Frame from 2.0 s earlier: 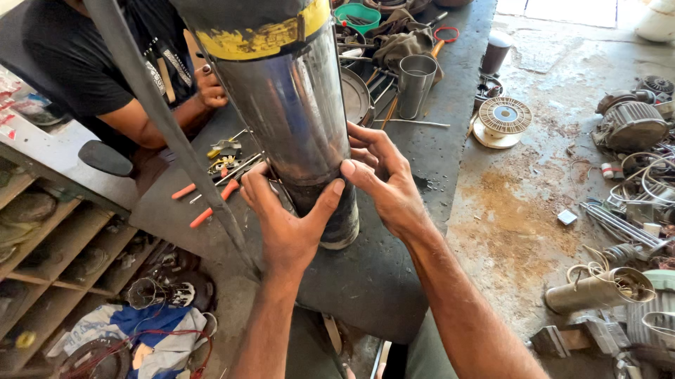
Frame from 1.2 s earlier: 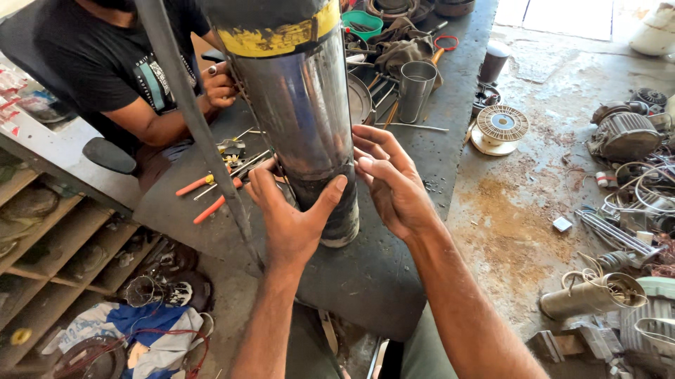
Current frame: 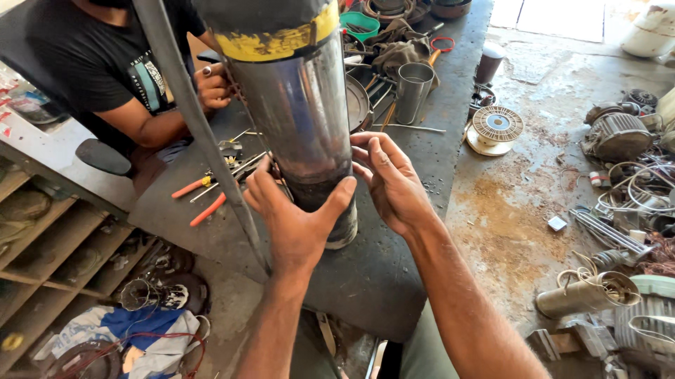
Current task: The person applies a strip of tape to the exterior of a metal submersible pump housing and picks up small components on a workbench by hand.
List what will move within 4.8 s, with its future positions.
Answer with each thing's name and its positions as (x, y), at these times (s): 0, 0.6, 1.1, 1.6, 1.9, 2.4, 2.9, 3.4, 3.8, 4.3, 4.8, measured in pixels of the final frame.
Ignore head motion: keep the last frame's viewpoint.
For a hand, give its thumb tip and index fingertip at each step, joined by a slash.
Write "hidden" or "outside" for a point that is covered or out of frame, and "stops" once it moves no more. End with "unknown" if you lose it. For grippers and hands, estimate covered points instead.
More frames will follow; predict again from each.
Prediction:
left hand: (348, 183)/(275, 156) (347, 180)/(273, 150) (347, 185)/(273, 155) (348, 180)/(279, 153) (344, 185)/(279, 151) (329, 185)/(277, 153) (328, 176)/(278, 151) (316, 180)/(274, 157) (304, 167)/(280, 152) stops
right hand: (374, 143)/(353, 140) (363, 152)/(356, 141) (371, 151)/(357, 137) (379, 151)/(356, 146) (377, 152)/(357, 146) (371, 154)/(356, 146) (372, 155)/(353, 147) (353, 183)/(353, 154) (341, 182)/(355, 144) (349, 184)/(350, 144) (352, 178)/(352, 143)

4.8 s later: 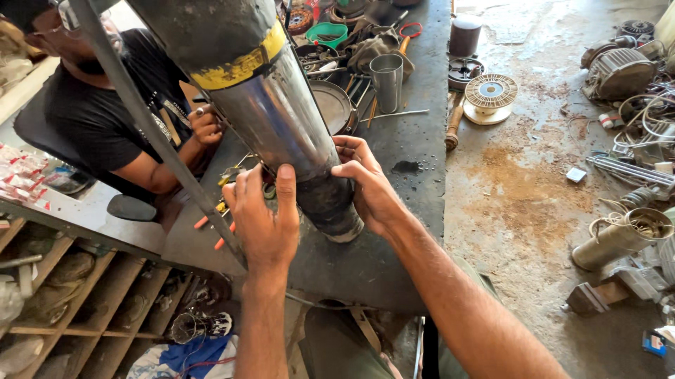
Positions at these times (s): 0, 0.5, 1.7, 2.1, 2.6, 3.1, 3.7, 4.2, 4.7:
small strip of black sealing tape: hidden hidden hidden hidden hidden hidden (421, 341) (394, 335) hidden
left hand: (288, 169)/(271, 162) (289, 167)/(272, 159) (425, 371)/(426, 357) (416, 362)/(416, 352) (386, 346)/(388, 335) (391, 351)/(396, 330) (413, 352)/(416, 331) (388, 328)/(389, 327) (391, 316)/(385, 314)
right hand: (336, 169)/(332, 138) (327, 170)/(333, 137) (422, 187)/(441, 162) (424, 168)/(441, 152) (399, 358)/(396, 344) (403, 351)/(399, 340) (429, 345)/(435, 348) unknown

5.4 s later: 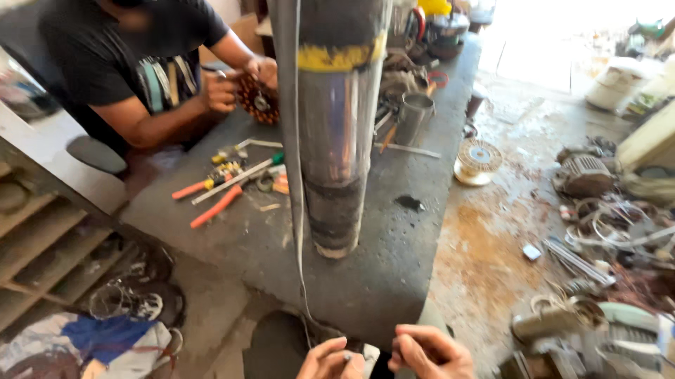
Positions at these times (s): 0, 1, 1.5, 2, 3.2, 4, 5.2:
small strip of black sealing tape: hidden (346, 192) (340, 190) (338, 191) (374, 256) (415, 313) (394, 302)
left hand: (353, 359)/(338, 343) (341, 200)/(295, 170) (335, 196)/(294, 161) (336, 194)/(302, 158) (362, 266)/(366, 245) (378, 302)/(369, 293) (389, 312)/(392, 292)
right hand: (405, 342)/(401, 328) (351, 199)/(371, 184) (348, 195)/(375, 177) (340, 196)/(379, 149) (375, 265)/(377, 257) (417, 321)/(414, 300) (400, 319)/(396, 288)

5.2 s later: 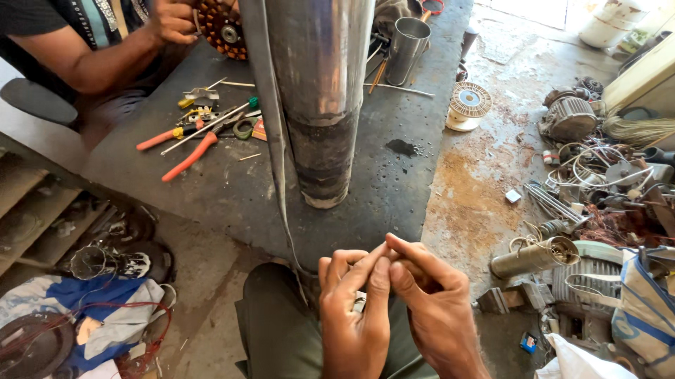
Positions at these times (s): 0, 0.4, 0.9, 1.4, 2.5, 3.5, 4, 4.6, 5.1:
small strip of black sealing tape: (388, 254) (393, 264) (404, 260) (401, 266) (382, 245) (323, 117) stops
left hand: (384, 265)/(387, 244) (361, 277)/(361, 243) (350, 278)/(362, 266) (364, 277)/(370, 265) (378, 249)/(373, 237) (323, 131)/(317, 126) (321, 128)/(314, 130) (317, 130)/(311, 132) (315, 128)/(297, 130)
right hand: (395, 271)/(391, 239) (391, 267)/(393, 254) (399, 266)/(405, 261) (392, 273)/(401, 267) (389, 257)/(389, 243) (335, 139)/(339, 122) (334, 137)/(342, 124) (335, 136)/(344, 124) (337, 131)/(361, 114)

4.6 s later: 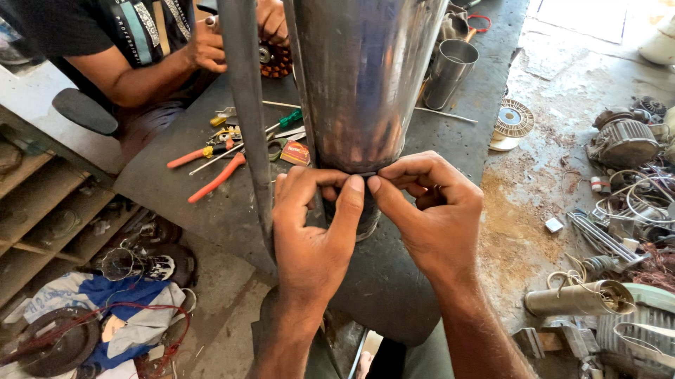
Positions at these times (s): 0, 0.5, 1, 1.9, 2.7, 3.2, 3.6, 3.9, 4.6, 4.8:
left hand: (357, 183)/(351, 184) (355, 179)/(335, 180) (358, 183)/(314, 132) (350, 182)/(314, 145) (356, 184)/(308, 135) (364, 183)/(318, 138) stops
right hand: (375, 185)/(387, 172) (378, 179)/(407, 162) (376, 196)/(433, 103) (385, 184)/(419, 89) (371, 178)/(425, 89) (378, 179)/(425, 89) (384, 170)/(432, 91) (399, 167)/(431, 90) (407, 156)/(429, 92) (387, 175)/(428, 95)

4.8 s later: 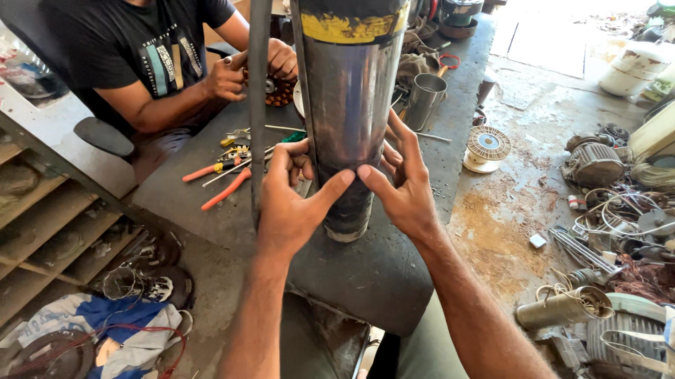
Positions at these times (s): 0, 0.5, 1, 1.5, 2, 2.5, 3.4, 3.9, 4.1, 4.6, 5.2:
left hand: (349, 177)/(315, 145) (352, 175)/(313, 143) (355, 181)/(315, 145) (351, 175)/(317, 145) (345, 171)/(318, 150) (343, 176)/(314, 149) (354, 170)/(314, 157) (339, 158)/(317, 149) (339, 157)/(316, 151) (357, 171)/(316, 152) (355, 175)/(315, 154)
right hand: (365, 167)/(393, 109) (361, 168)/(393, 111) (360, 177)/(391, 110) (362, 173)/(390, 119) (362, 173)/(394, 120) (360, 167)/(387, 120) (366, 164)/(388, 126) (363, 170)/(385, 124) (364, 169)/(386, 123) (378, 165)/(386, 124) (385, 153)/(377, 126)

